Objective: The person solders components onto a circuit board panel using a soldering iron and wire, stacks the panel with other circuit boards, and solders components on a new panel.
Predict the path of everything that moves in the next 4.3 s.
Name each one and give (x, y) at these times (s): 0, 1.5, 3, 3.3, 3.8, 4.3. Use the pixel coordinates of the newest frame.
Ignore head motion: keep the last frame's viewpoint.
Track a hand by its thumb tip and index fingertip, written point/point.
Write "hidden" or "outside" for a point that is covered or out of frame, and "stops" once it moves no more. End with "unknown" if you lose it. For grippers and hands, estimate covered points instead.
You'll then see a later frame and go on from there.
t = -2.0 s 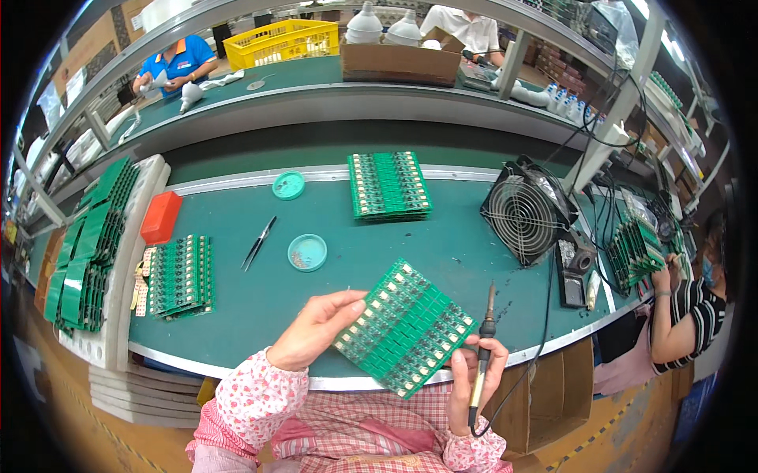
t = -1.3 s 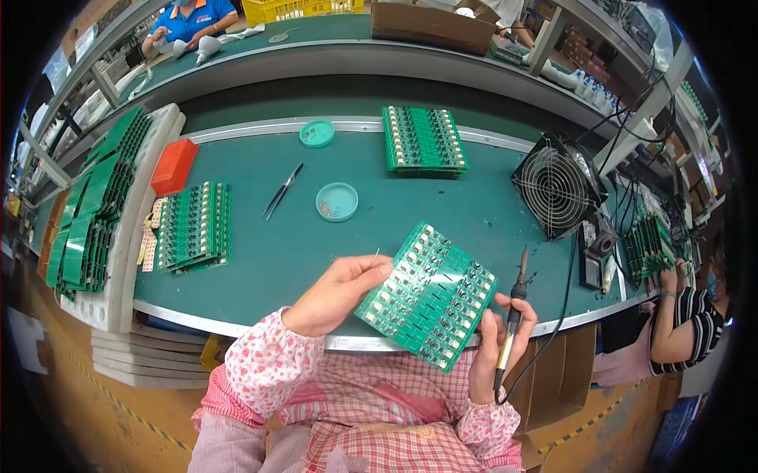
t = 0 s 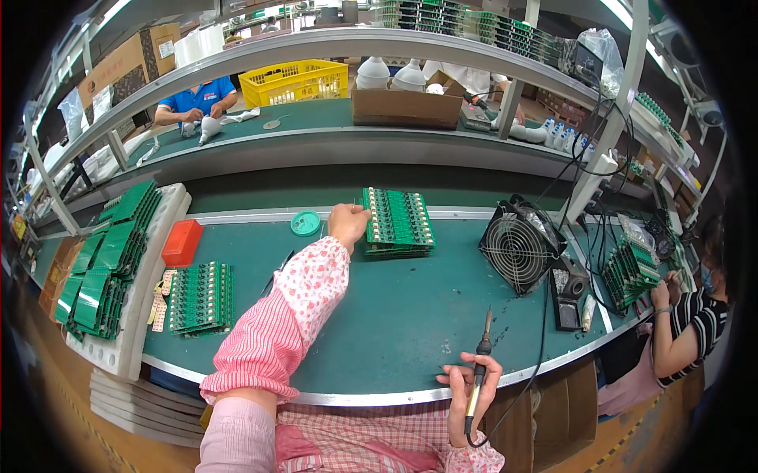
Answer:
soldering iron: (482, 358) (417, 376) (425, 397) (460, 367) (473, 343) (413, 408)
green circuit board panel: (199, 296) (202, 286) (396, 363) (399, 364) (416, 367) (402, 360)
thin solder wire: hidden hidden (378, 423) (336, 395) (325, 386) (329, 387)
left hand: (364, 210)/(361, 213) (226, 290)/(178, 255) (382, 430)/(372, 424) (341, 401)/(333, 407) (350, 387)/(341, 395) (359, 388)/(350, 392)
right hand: (455, 370)/(475, 357) (389, 395)/(401, 377) (399, 426)/(406, 417) (434, 388)/(439, 376) (453, 375)/(457, 345) (407, 416)/(406, 404)

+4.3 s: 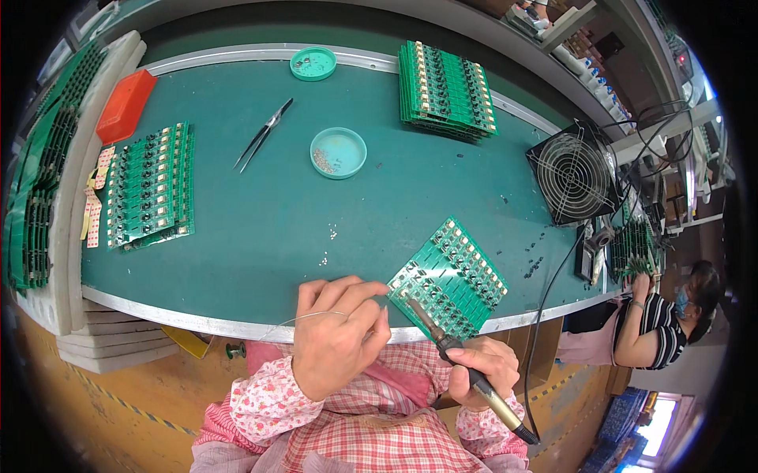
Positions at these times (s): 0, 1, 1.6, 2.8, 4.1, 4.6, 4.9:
soldering iron: (457, 355) (420, 361) (486, 326) (447, 365) (454, 369) (471, 375) (476, 371)
thin solder wire: (338, 313) (343, 309) (344, 314) (360, 320) (369, 321) (370, 324) (378, 328)
left hand: (378, 315)/(369, 322) (382, 310)/(374, 316) (386, 317)/(378, 322) (394, 319)/(390, 324) (403, 321)/(400, 326) (404, 325)/(400, 328) (415, 332)/(412, 333)
right hand: (445, 361)/(453, 350) (410, 361)/(413, 348) (484, 342)/(488, 324) (442, 367)/(445, 362) (446, 374)/(449, 367) (460, 379)/(465, 373) (471, 376)/(480, 368)

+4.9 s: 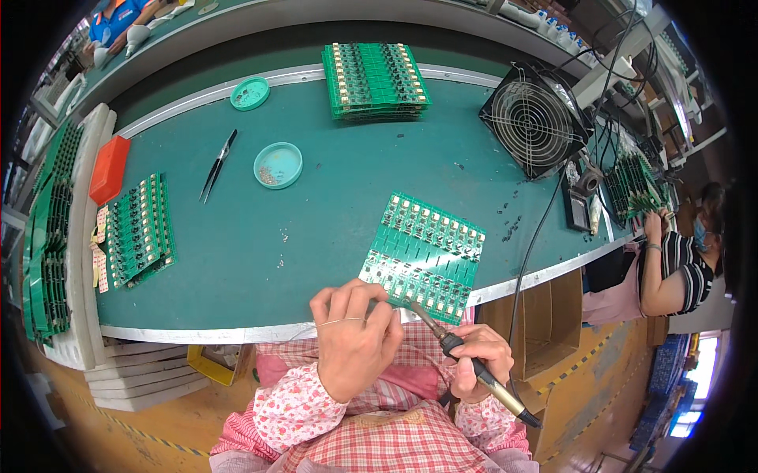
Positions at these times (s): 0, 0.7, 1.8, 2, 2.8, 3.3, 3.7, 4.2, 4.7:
soldering iron: (458, 350) (442, 353) (460, 351) (445, 359) (469, 331) (472, 358) (467, 354) (465, 359) (478, 360)
thin solder wire: (351, 319) (351, 316) (360, 318) (361, 316) (385, 359) (362, 343) (364, 341) stops
left hand: (390, 318)/(385, 319) (388, 312)/(385, 310) (397, 317)/(394, 312) (397, 316)/(394, 310) (402, 357)/(393, 362) (397, 338)/(393, 345) (400, 334)/(398, 336) stops
right hand: (454, 356)/(462, 346) (435, 358)/(436, 353) (455, 356)/(460, 348) (440, 366)/(441, 359) (446, 350)/(450, 345) (471, 363)/(476, 357) (463, 359)/(469, 354) (461, 364)/(461, 358) (479, 366)/(481, 360)

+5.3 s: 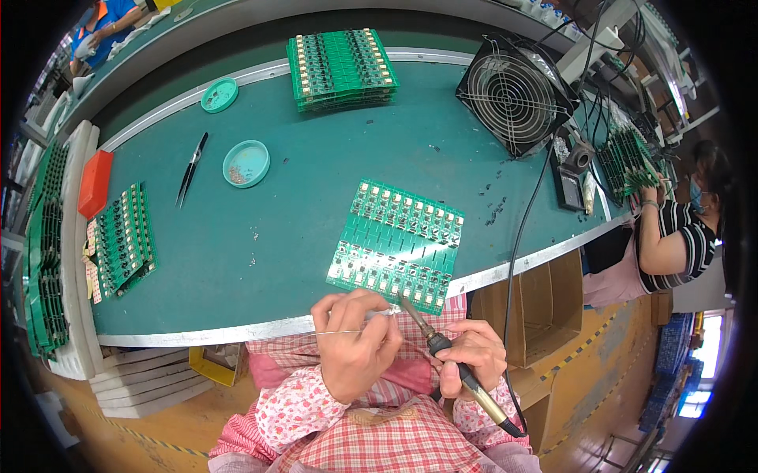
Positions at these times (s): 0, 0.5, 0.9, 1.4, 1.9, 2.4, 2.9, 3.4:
soldering iron: (447, 352) (455, 355) (468, 353) (461, 350) (465, 359) (474, 355) (461, 360) (480, 361)
thin solder wire: (348, 332) (347, 332) (356, 332) (359, 329) (358, 331) (369, 329) (371, 327) (366, 331)
left hand: (387, 324)/(384, 326) (384, 326)/(384, 327) (395, 327)/(392, 329) (396, 322)/(393, 327) (394, 326)/(392, 328) (403, 325)/(401, 328) stops
right hand: (442, 359)/(447, 351) (449, 361)/(452, 355) (471, 359)/(473, 352) (459, 355)/(462, 350) (456, 365)/(457, 357) (474, 361)/(477, 355) (455, 365)/(455, 359) (478, 365)/(480, 359)

